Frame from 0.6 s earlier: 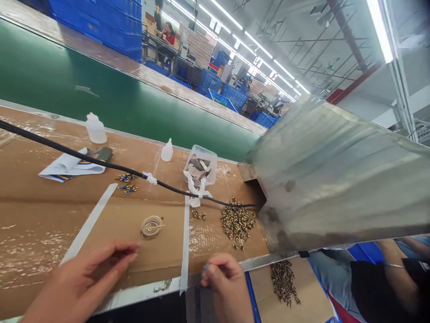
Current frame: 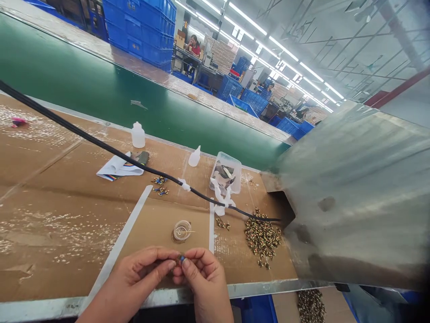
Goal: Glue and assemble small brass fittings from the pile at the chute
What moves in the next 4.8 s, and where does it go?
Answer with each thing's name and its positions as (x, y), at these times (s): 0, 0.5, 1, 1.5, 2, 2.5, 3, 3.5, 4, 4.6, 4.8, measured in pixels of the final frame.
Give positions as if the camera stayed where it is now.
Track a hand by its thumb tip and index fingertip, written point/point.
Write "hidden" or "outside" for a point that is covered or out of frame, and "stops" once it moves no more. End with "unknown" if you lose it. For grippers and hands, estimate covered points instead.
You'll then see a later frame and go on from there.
thin wooden glue applicator stick: (187, 232) (187, 232) (188, 231) (187, 231) (186, 237) (177, 242) (177, 243) (177, 244) (178, 244) (188, 232) (187, 233)
small blue cap piece: (181, 259) (175, 258) (167, 246) stops
left hand: (175, 265)/(181, 261) (171, 266)/(175, 259) (165, 255)/(169, 248) (166, 249)/(169, 243) (165, 249)/(169, 244) stops
right hand: (183, 259)/(183, 258) (174, 262)/(177, 263) (196, 236)/(195, 230) (195, 233)/(189, 234) (202, 234)/(198, 241) (193, 242)/(187, 247) (194, 243)/(187, 247) (192, 247)/(185, 248) (195, 245)/(187, 248) (200, 235)/(194, 235) (198, 235)/(192, 236)

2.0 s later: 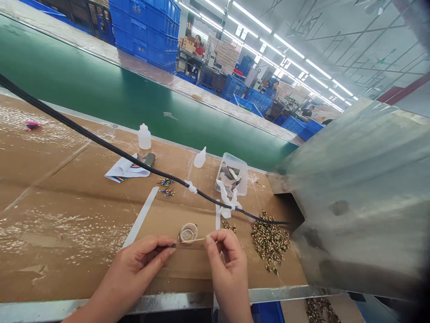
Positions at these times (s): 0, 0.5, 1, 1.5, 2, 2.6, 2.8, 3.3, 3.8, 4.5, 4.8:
thin wooden glue applicator stick: (194, 240) (185, 246) (186, 247) (185, 248) (186, 248) (195, 235) (195, 236) (189, 245) (194, 241) (192, 236) (192, 236)
right hand: (210, 238)/(205, 245) (201, 246)/(196, 250) (202, 247)/(195, 251) (200, 251)/(194, 252) (203, 250)/(196, 253) (208, 238)/(202, 238) (206, 238)/(200, 239) (207, 243)/(202, 251) (209, 242)/(204, 245) (240, 230)/(236, 231) (241, 230)/(235, 224)

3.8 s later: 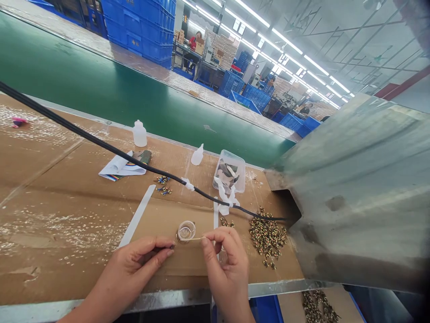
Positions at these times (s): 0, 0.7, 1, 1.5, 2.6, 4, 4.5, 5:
small blue cap piece: (172, 247) (172, 246) (172, 246) (173, 246) (180, 260) (182, 265) (181, 266) (181, 271)
small brass fitting: hidden (234, 224) (234, 224) (234, 226) (196, 259) (185, 263) (184, 264) (184, 269)
left hand: (173, 251)/(177, 247) (170, 253)/(169, 244) (171, 253)/(170, 245) (173, 255)/(170, 245) (178, 265)/(182, 261) (177, 266)/(186, 269) (175, 266)/(181, 270) (173, 269)/(180, 278)
right hand: (207, 240)/(202, 243) (238, 227)/(234, 228) (239, 227)/(233, 222) (240, 227)/(235, 226) (199, 258)/(198, 260) (187, 261)/(186, 267) (185, 264)/(186, 270) (183, 270)/(184, 276)

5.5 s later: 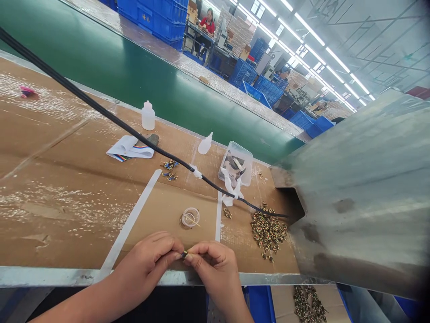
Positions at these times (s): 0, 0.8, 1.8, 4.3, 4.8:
right hand: (186, 255)/(184, 260) (188, 249)/(186, 252) (188, 255)/(183, 261) unknown

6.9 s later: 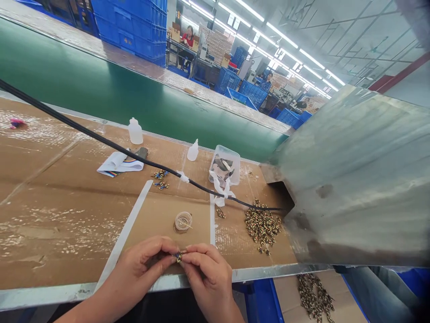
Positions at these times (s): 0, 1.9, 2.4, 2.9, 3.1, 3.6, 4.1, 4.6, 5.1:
small blue cap piece: hidden hidden hidden (240, 264) (190, 259) (177, 252) (172, 251) (169, 239) (167, 234)
left hand: (173, 256)/(179, 257) (160, 228)/(162, 225) (160, 230)/(162, 227) (160, 237)/(160, 227) (171, 257)/(175, 253) (172, 257)/(180, 249) (169, 254)/(175, 252) (168, 245)/(170, 244) (170, 240)/(170, 234)

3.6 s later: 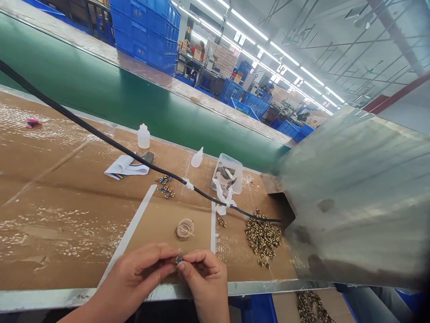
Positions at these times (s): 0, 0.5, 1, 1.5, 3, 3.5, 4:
thin wooden glue applicator stick: (187, 231) (187, 231) (187, 231) (187, 229) (179, 245) (184, 242) (191, 230)
small blue cap piece: (179, 259) (174, 258) (171, 245) stops
left hand: (174, 265)/(182, 257) (170, 261)/(177, 259) (170, 252)/(172, 251) (172, 247)/(172, 240) (169, 243)/(172, 242) (171, 245)/(173, 246) (171, 246)/(172, 244)
right hand: (180, 265)/(184, 264) (175, 262)/(174, 261) (198, 243)/(198, 240) (196, 234)/(193, 231) (193, 252)/(187, 256) (201, 244)/(196, 248) (202, 231)/(198, 234)

